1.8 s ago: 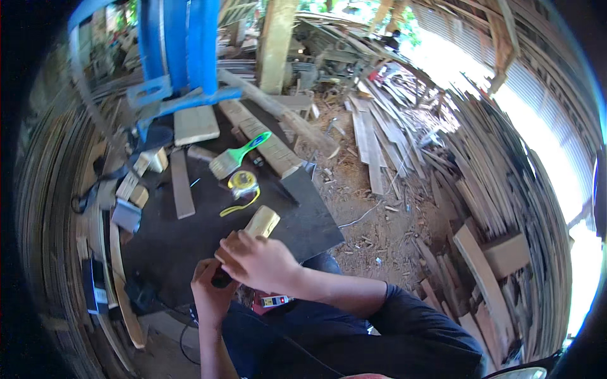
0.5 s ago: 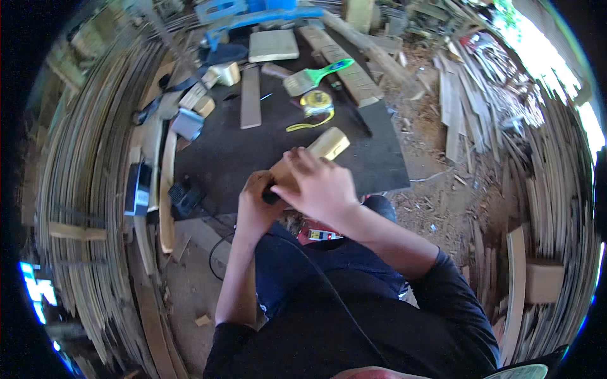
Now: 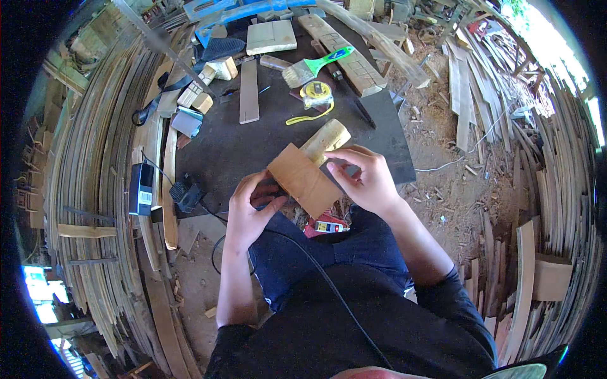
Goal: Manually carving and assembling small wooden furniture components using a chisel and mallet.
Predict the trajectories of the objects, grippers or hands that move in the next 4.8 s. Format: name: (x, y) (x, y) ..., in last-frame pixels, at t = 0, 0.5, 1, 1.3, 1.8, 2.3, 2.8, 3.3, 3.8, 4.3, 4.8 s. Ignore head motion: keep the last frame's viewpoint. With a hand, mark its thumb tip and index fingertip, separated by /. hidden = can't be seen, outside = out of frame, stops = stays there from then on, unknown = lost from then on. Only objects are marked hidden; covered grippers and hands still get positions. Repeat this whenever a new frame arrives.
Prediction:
long pale yellow wood block: (320, 147) (314, 144) (267, 148) (262, 150) (261, 157) (270, 167) (267, 153) (269, 153) (273, 156) (273, 159) (276, 155)
flat brown rectangular wood piece: (304, 181) (289, 180) (274, 186) (272, 188) (271, 197) (313, 153) (281, 172) (280, 184) (286, 190) (282, 194) (300, 183)
left hand: (284, 201)/(269, 167) (285, 199)/(299, 155) (286, 208)/(270, 168) (282, 207)/(263, 168) (283, 211)/(261, 173) (292, 202)/(260, 164) (289, 207)/(250, 166) (287, 209)/(248, 164) (284, 213)/(263, 173) (284, 214)/(263, 175) (290, 208)/(267, 172)
right hand: (331, 167)/(331, 155) (297, 208)/(302, 159) (296, 193)/(284, 159) (292, 193)/(276, 169) (295, 197)/(280, 174) (308, 181)/(310, 135) (286, 197)/(272, 163) (288, 209)/(270, 183) (297, 213)/(273, 188) (297, 207)/(268, 187) (349, 111)/(357, 97)

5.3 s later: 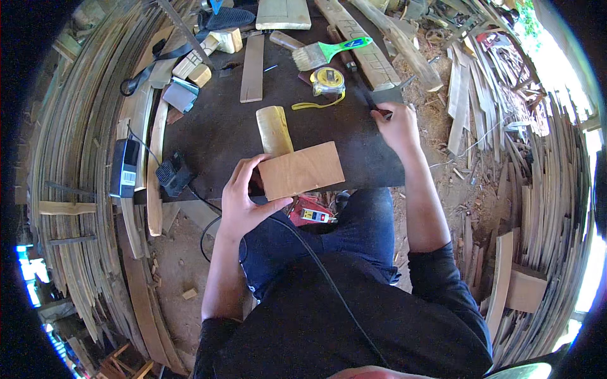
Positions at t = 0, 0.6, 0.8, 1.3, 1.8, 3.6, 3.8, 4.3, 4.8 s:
long pale yellow wood block: (276, 137) (271, 139) (268, 137) (271, 136) (279, 156) (264, 154) (261, 154) (315, 155) (329, 155)
flat brown rectangular wood piece: (302, 171) (298, 172) (298, 169) (295, 173) (253, 132) (238, 133) stops
long chisel with wooden handle: (358, 81) (373, 108) (377, 110) (422, 107) (422, 112) (419, 132) (435, 159) (456, 166) (440, 143)
left hand: (289, 198)/(266, 156) (283, 199)/(263, 162) (282, 199)/(261, 162) (278, 199)/(258, 160) (242, 166)/(213, 136) (265, 183)/(239, 155) (264, 183)/(240, 161) (303, 180)/(295, 148) (335, 174)/(329, 140)
right hand: (374, 112)/(378, 107) (393, 157)/(374, 144) (393, 168)/(375, 150) (373, 163)/(379, 147) (371, 146)/(377, 137) (366, 153)/(374, 148) (381, 156)/(386, 152) (408, 155)/(408, 151) (388, 143)/(388, 144)

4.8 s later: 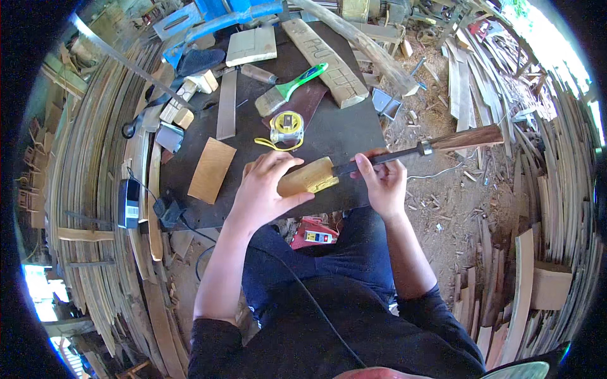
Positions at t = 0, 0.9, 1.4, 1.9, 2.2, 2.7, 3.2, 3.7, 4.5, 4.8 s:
long pale yellow wood block: (301, 179) (304, 180) (303, 180) (299, 182) (307, 176) (307, 178) (314, 176) (310, 172) (263, 196) (287, 187)
long chisel with wooden handle: (419, 150) (410, 139) (415, 137) (390, 141) (415, 136) (397, 145) (402, 143) (395, 141) (395, 143) (400, 142)
left hand: (307, 197)/(298, 164) (310, 197)/(301, 167) (308, 197)/(300, 168) (306, 199)/(298, 170) (308, 195)/(300, 167) (313, 196)/(318, 168) (315, 183)/(314, 176) (313, 180)/(306, 176) (309, 178)/(301, 173) (282, 201)/(262, 178)
right hand: (360, 158)/(362, 159) (352, 153)/(355, 154) (353, 153)/(356, 154) (334, 164)/(339, 165) (354, 152)/(357, 154) (344, 159)/(348, 163) (353, 152)/(353, 154) (346, 153)/(347, 154) (347, 155)/(349, 155) (351, 157)/(353, 156)

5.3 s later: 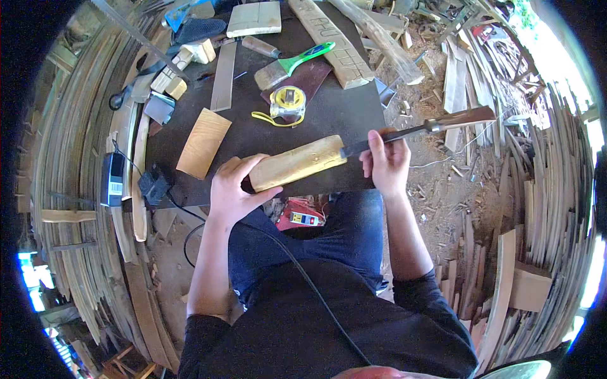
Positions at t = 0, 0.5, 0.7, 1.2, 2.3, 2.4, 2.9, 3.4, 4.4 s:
long chisel with wooden handle: (423, 128) (438, 134) (438, 138) (419, 129) (417, 133) (423, 131) (417, 138) (416, 137) (426, 149)
right hand: (373, 134)/(373, 138) (384, 133)/(388, 140) (389, 136)/(392, 143) (370, 133)/(371, 138) (366, 140)/(369, 144) (374, 137)/(376, 142) (370, 144)/(370, 149) (371, 142)/(371, 147) (376, 148)/(377, 152)

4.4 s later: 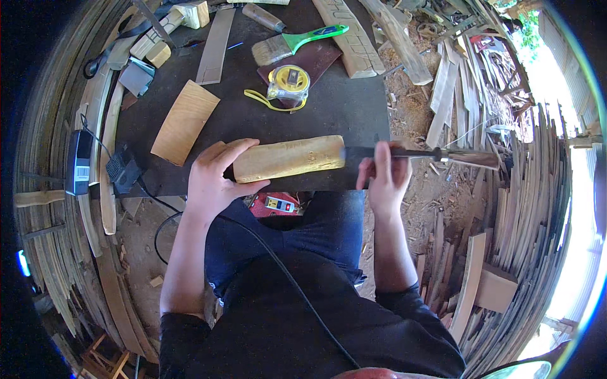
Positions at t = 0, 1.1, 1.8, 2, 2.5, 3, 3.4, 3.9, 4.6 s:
long pale yellow wood block: (289, 159) (289, 153) (278, 148) (276, 147) (270, 152) (269, 159) (284, 154) (289, 163) (294, 162)
long chisel with wooden handle: (429, 154) (418, 135) (408, 140) (405, 144) (405, 141) (417, 147) (443, 113) (431, 155) (451, 155)
left hand: (262, 180)/(256, 141) (266, 173)/(261, 133) (316, 161)/(309, 160) (314, 160)/(306, 160) (313, 160)/(306, 159) (308, 172)/(304, 164) (208, 158)/(208, 155) (273, 183)/(261, 144) (275, 181)/(266, 145)
right hand: (378, 146)/(376, 150) (366, 135)/(364, 138) (361, 136)/(358, 139) (355, 142)/(353, 144) (352, 143)/(352, 144) (362, 152)/(370, 141) (396, 142)/(396, 133) (444, 131)/(424, 155) (467, 127)/(452, 150)

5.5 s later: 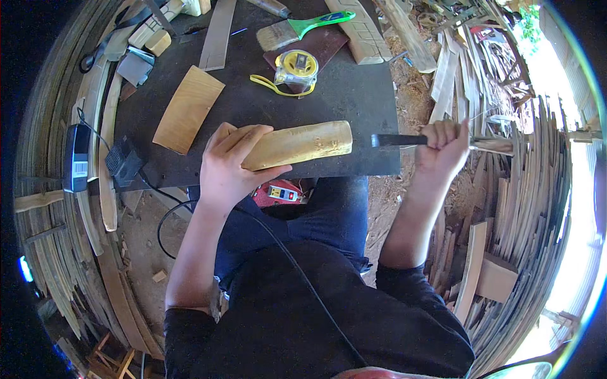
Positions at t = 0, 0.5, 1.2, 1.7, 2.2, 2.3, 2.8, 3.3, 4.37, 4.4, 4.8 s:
long pale yellow wood block: (297, 146) (294, 145) (287, 144) (286, 145) (289, 146) (291, 145) (290, 146) (288, 143) stops
long chisel with wooden handle: (449, 142) (448, 139) (417, 128) (419, 130) (429, 129) (451, 136) (457, 137) (458, 137) (410, 123) stops
right hand: (464, 117)/(452, 134) (463, 115)/(452, 132) (430, 102)/(410, 119) (434, 105)/(415, 127) (450, 106)/(434, 127) (464, 112)/(448, 131) (471, 112)/(455, 130) (472, 115)/(456, 134) (436, 103)/(424, 122) (424, 99)/(415, 119) (438, 107)/(424, 123)

